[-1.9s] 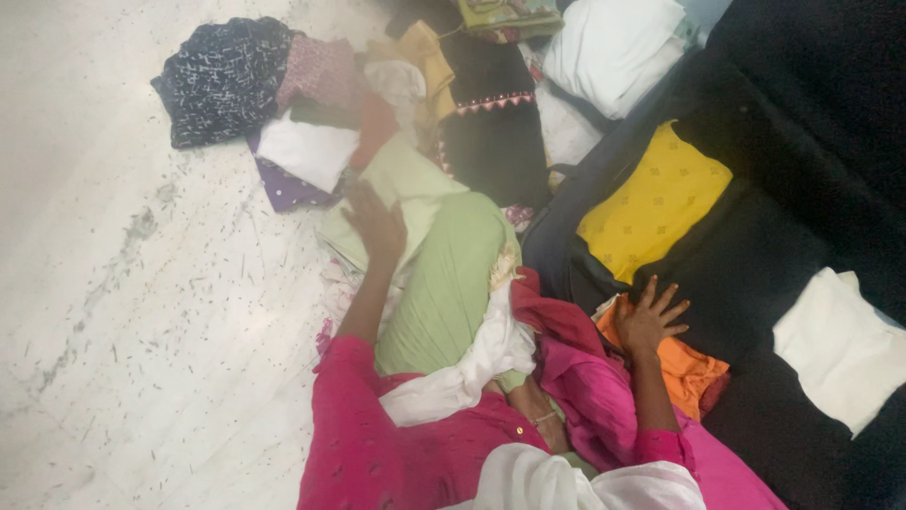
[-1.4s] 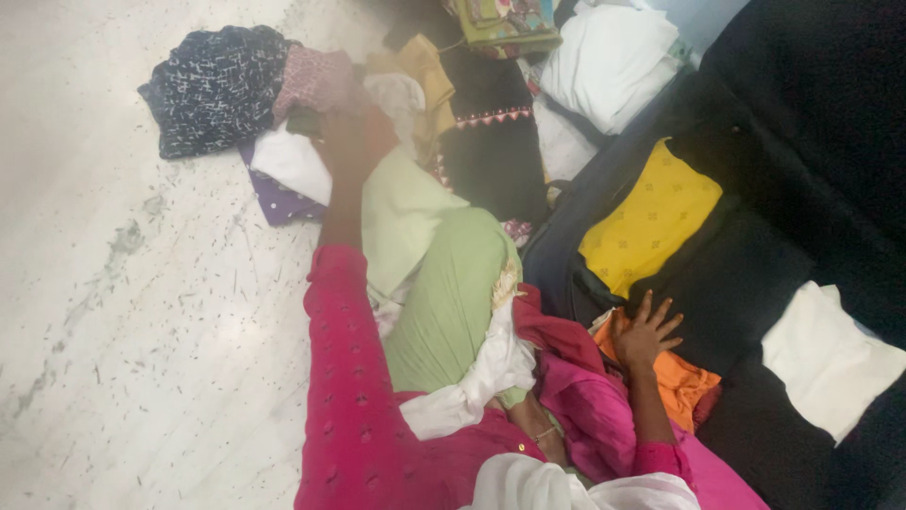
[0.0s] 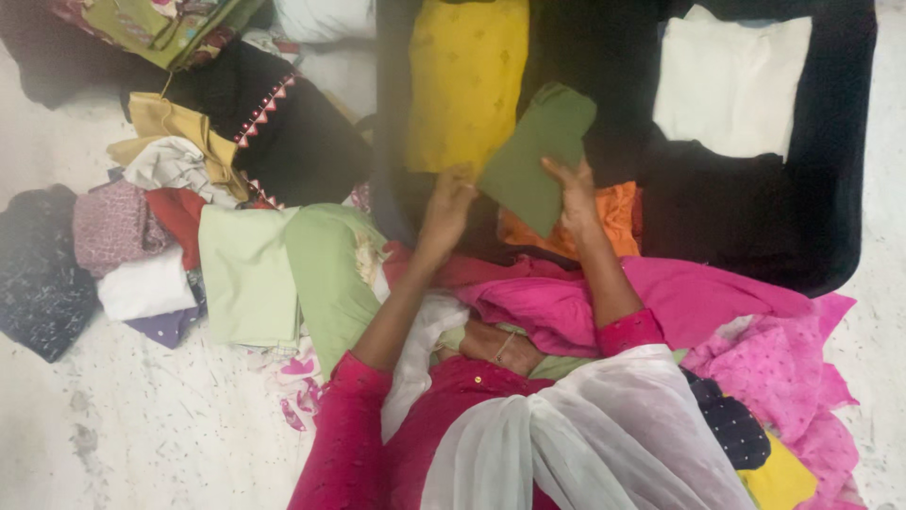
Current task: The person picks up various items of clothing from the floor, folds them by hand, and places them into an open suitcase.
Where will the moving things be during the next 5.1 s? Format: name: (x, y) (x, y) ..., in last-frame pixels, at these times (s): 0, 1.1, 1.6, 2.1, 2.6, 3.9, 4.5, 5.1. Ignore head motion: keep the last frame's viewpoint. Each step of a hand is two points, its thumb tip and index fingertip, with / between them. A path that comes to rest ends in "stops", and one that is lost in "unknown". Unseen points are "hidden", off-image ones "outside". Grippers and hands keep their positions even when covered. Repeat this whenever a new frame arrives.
dark olive green cloth: (538, 156) (473, 215) (450, 201) (437, 199) hidden hidden (471, 226) (471, 226)
pink patterned garment: (116, 227) (116, 227) (116, 227) (116, 227) (116, 227) (454, 150) (533, 155) (528, 151)
left hand: (474, 184)/(466, 168) (483, 252)/(477, 250) (487, 248)/(475, 221) (501, 243)/(495, 233) (417, 190)/(416, 161) (392, 110)/(390, 89) (514, 162)/(506, 132) (531, 183)/(533, 168)
right hand: (543, 164)/(552, 138) (478, 211)/(452, 190) (454, 211)/(458, 182) (455, 219)/(445, 198) (450, 212)/(446, 182) (503, 166)/(477, 162) (592, 158)/(590, 152) (556, 168)/(583, 158)

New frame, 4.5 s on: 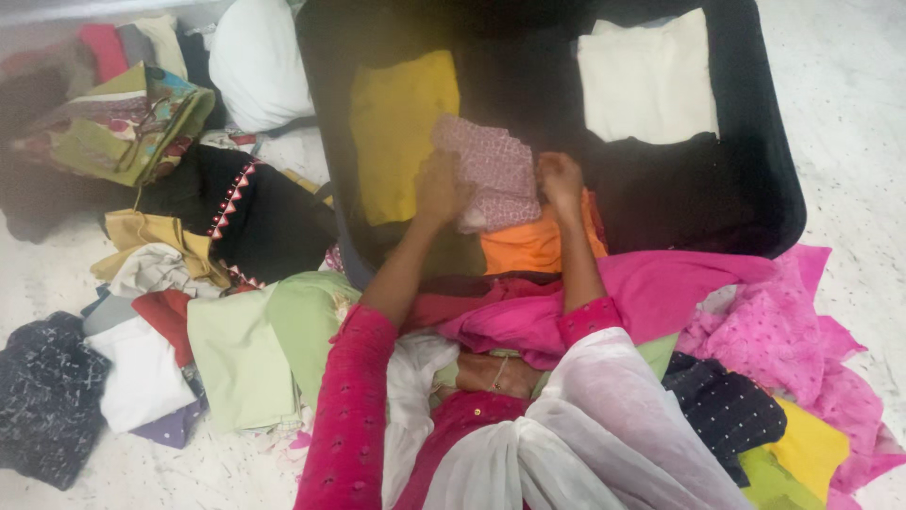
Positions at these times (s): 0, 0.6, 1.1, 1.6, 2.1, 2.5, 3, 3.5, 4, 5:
pink patterned garment: (488, 173) (481, 171) (480, 181) (482, 179) (477, 178) (471, 174) (468, 182) (483, 157) (521, 170) (484, 134)
left hand: (468, 185)/(454, 159) (488, 202)/(487, 187) (470, 179)/(472, 162) (459, 165)/(465, 150) (425, 140)/(430, 128) (424, 136)/(426, 123) (440, 179)/(431, 142) (442, 165)/(438, 142) (459, 181)/(455, 169) (494, 222)/(489, 186)
right hand: (545, 164)/(542, 158) (511, 182)/(535, 166) (492, 189)/(502, 150) (508, 180)/(509, 160) (515, 174)/(512, 156) (501, 165)/(506, 175) (531, 151)/(527, 135) (521, 137)/(513, 127) (591, 165)/(574, 140) (568, 176)/(574, 167)

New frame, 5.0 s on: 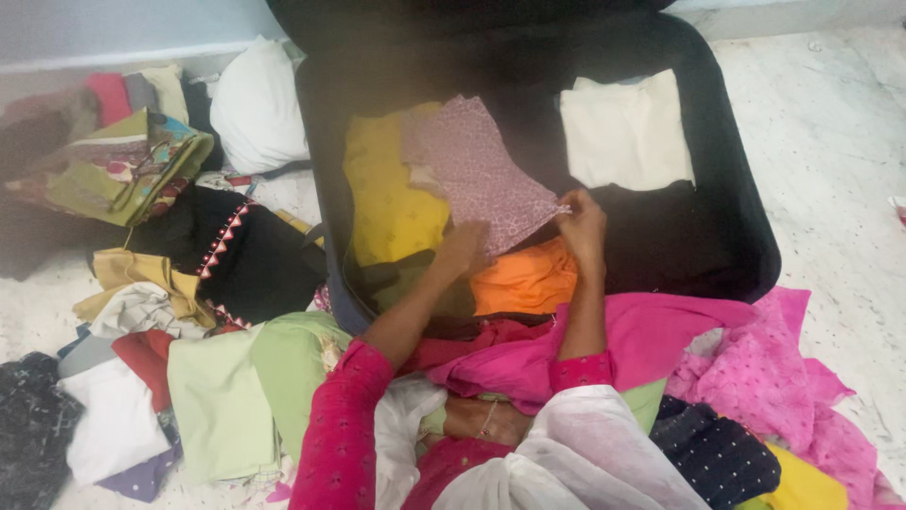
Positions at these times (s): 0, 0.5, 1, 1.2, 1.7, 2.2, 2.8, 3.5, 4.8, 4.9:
pink patterned garment: (478, 173) (488, 177) (482, 191) (486, 187) (483, 199) (480, 188) (489, 194) (484, 218) (498, 197) (509, 194)
left hand: (489, 256)/(484, 221) (481, 247)/(491, 239) (492, 243)/(474, 232) (487, 216)/(467, 218) (472, 198)/(456, 188) (508, 245)/(496, 198) (495, 207)/(500, 196) (459, 193)/(463, 190) (455, 196)/(470, 182) (445, 187)/(464, 178)
right hand: (559, 212)/(564, 204) (589, 196)/(591, 193) (528, 183)/(544, 149) (540, 185)/(542, 163) (537, 198)/(537, 189) (522, 208)/(536, 199) (531, 195)/(534, 186) (513, 202)/(502, 191) (528, 210)/(524, 201) (537, 213)/(539, 210)

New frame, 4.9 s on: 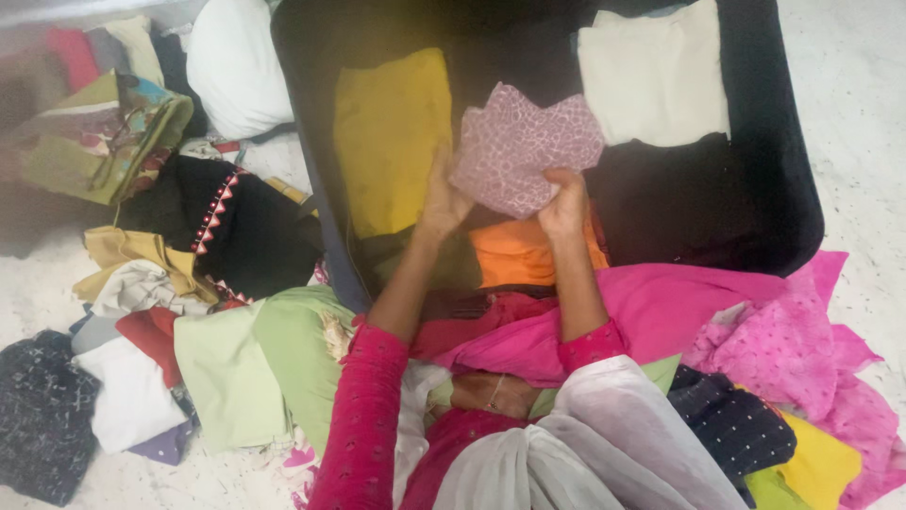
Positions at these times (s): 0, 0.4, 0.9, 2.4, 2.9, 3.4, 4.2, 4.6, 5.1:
pink patterned garment: (521, 150) (490, 180) (426, 258) (418, 245) (415, 245) hidden hidden hidden hidden
pale golden garment: (142, 255) (142, 255) (142, 255) (84, 265) (99, 300) (393, 252) (415, 276) (422, 277) (427, 270)
left hand: (450, 145)/(472, 133) (451, 177)/(439, 148) (392, 247)/(390, 245) (182, 260)/(147, 263) (165, 297)/(146, 287) (355, 264)/(347, 233) (361, 219)/(348, 193) (374, 221)/(373, 193) (400, 252)/(387, 247)
right hand: (552, 171)/(554, 168) (523, 172)/(522, 165) (452, 261)/(460, 240) (416, 291)/(389, 250) (417, 285)/(384, 249) (489, 191)/(448, 187) (453, 275)/(452, 252) (448, 274)/(438, 259) (455, 253)/(462, 254)

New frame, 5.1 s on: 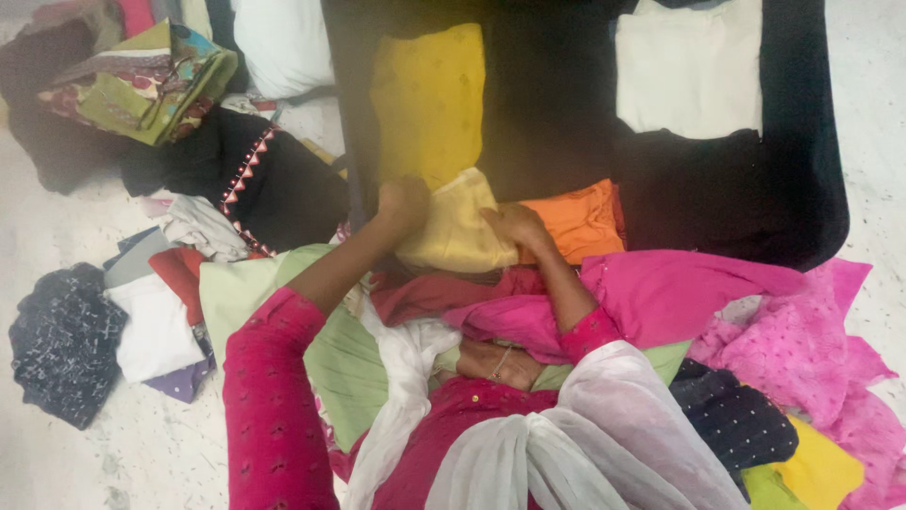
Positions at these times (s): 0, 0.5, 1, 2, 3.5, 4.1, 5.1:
pale golden garment: (456, 227) (454, 233) (457, 222) (468, 210) stops
off-white garment: (202, 227) (202, 227) (202, 227) (203, 211) (589, 201) (570, 210) (572, 211)
left hand: (430, 208)/(417, 204) (427, 250)/(430, 193) (431, 229)/(431, 223) (230, 222)/(194, 229) (532, 210)/(535, 174) (562, 246)/(563, 188) (563, 216)/(561, 183)
right hand: (484, 212)/(490, 216) (471, 207)/(462, 177) (442, 263)/(437, 210) (442, 240)/(418, 223) (649, 199)/(656, 186) (581, 235)/(592, 174) (570, 247)/(576, 183)

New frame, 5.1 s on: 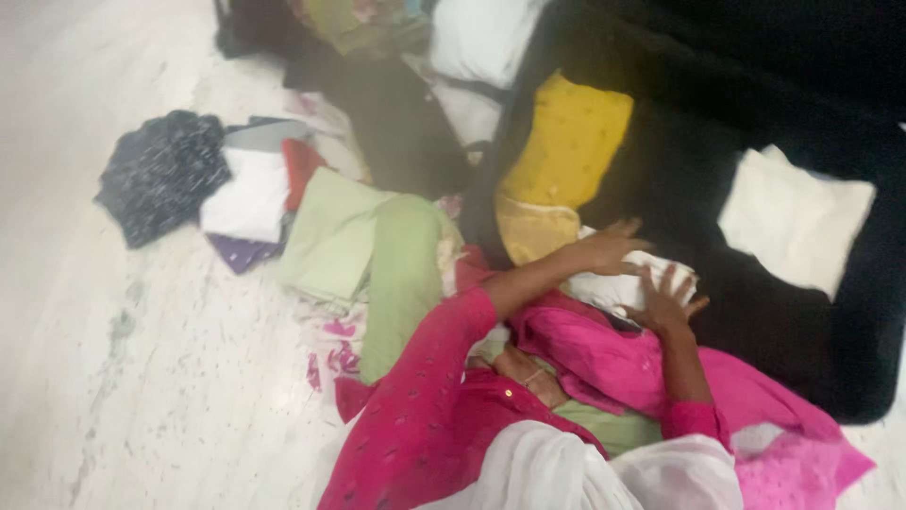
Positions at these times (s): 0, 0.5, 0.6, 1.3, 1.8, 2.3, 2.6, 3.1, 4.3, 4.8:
white printed T-shirt: (245, 194) (245, 194) (245, 194) (341, 149) (709, 267) (702, 269) (709, 269) (677, 285) (689, 285) (680, 286)
left hand: (629, 276)/(639, 248) (323, 212)/(291, 191) (294, 221)/(259, 203) (317, 163)/(322, 154) (635, 278)/(631, 263) (652, 254)/(642, 239) (668, 260)/(648, 246) (635, 265)/(623, 263) (647, 317)/(686, 255) (641, 315)/(681, 257)
right hand: (614, 310)/(646, 258) (608, 303)/(646, 257) (608, 304)/(646, 259) (618, 284)/(650, 252) (754, 285)/(720, 261) (788, 285)/(772, 274) (758, 282)/(784, 285) (730, 308)/(741, 295) (654, 319)/(705, 272) (645, 317)/(699, 271)

